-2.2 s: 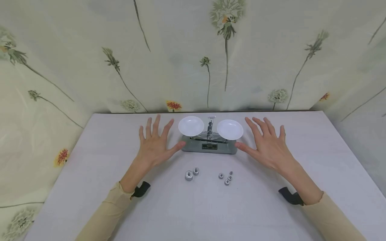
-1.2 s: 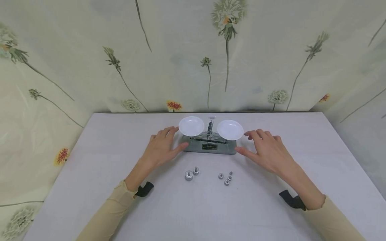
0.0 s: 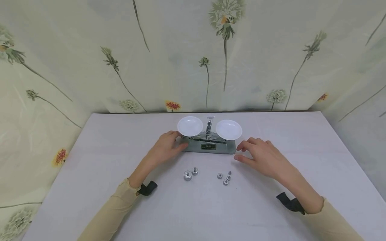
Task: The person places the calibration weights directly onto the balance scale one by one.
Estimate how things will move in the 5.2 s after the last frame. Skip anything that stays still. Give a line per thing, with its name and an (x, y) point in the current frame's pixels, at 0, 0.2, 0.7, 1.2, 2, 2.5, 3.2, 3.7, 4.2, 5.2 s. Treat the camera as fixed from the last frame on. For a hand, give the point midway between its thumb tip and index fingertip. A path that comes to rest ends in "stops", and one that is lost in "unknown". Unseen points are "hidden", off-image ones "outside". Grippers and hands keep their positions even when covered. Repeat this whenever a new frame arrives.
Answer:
tiny silver calibration weight: (230, 173) (230, 173) (230, 173) (230, 173) (230, 173) (230, 173) (229, 172) (227, 170) (227, 166) (227, 161)
right hand: (243, 154) (243, 155) (241, 156) (238, 158) (236, 166) (234, 172) (234, 173) (234, 171) (234, 166) (235, 161)

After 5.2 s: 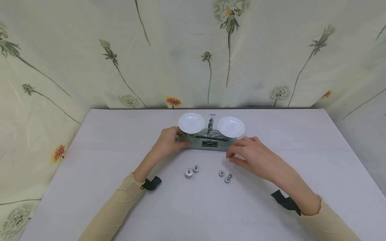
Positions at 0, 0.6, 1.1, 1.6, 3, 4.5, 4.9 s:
tiny silver calibration weight: (229, 159) (230, 154) (230, 153) (233, 149) (232, 132) stops
right hand: (237, 159) (237, 156) (238, 156) (240, 151) (240, 134) stops

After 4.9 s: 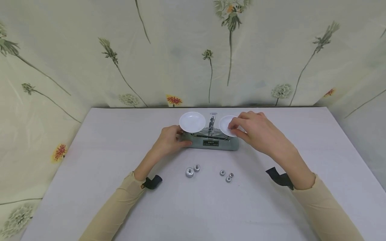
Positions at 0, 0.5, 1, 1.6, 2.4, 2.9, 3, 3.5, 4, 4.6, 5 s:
right hand: (239, 132) (239, 132) (239, 134) (237, 140) (235, 151) (231, 160) (230, 161) (230, 166) (228, 171) (228, 173) (227, 174)

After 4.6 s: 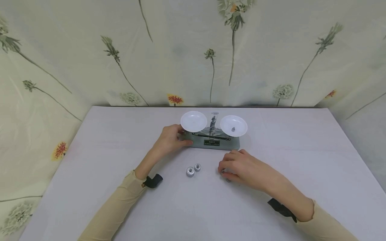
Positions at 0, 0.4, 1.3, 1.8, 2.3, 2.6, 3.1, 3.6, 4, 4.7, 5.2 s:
small silver calibration weight: (223, 171) (223, 172) (223, 171) (224, 170) (225, 168) (226, 165) (226, 162) (227, 159) (230, 153) (233, 147) (236, 144)
right hand: (229, 173) (228, 174) (228, 172) (229, 172) (229, 171) (230, 167) (231, 164) (231, 162) (234, 156) (237, 151) (240, 148)

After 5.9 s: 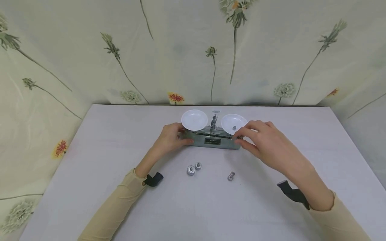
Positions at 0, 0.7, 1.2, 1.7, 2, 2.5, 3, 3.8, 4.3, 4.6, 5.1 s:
small silver calibration weight: (240, 137) (242, 131) (242, 129) (241, 128) stops
right hand: (244, 142) (245, 134) (246, 132) (244, 131) (244, 130) (243, 129) (243, 129) (245, 130) (243, 134) (242, 139) (241, 145)

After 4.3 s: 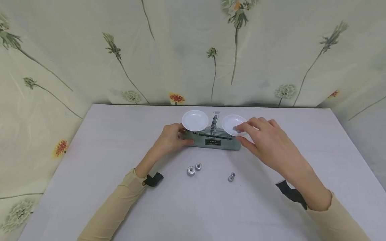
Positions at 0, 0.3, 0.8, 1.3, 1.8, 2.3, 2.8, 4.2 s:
right hand: (244, 135) (242, 140) (242, 146) (236, 155) (234, 163) (233, 171) (232, 175) (235, 179)

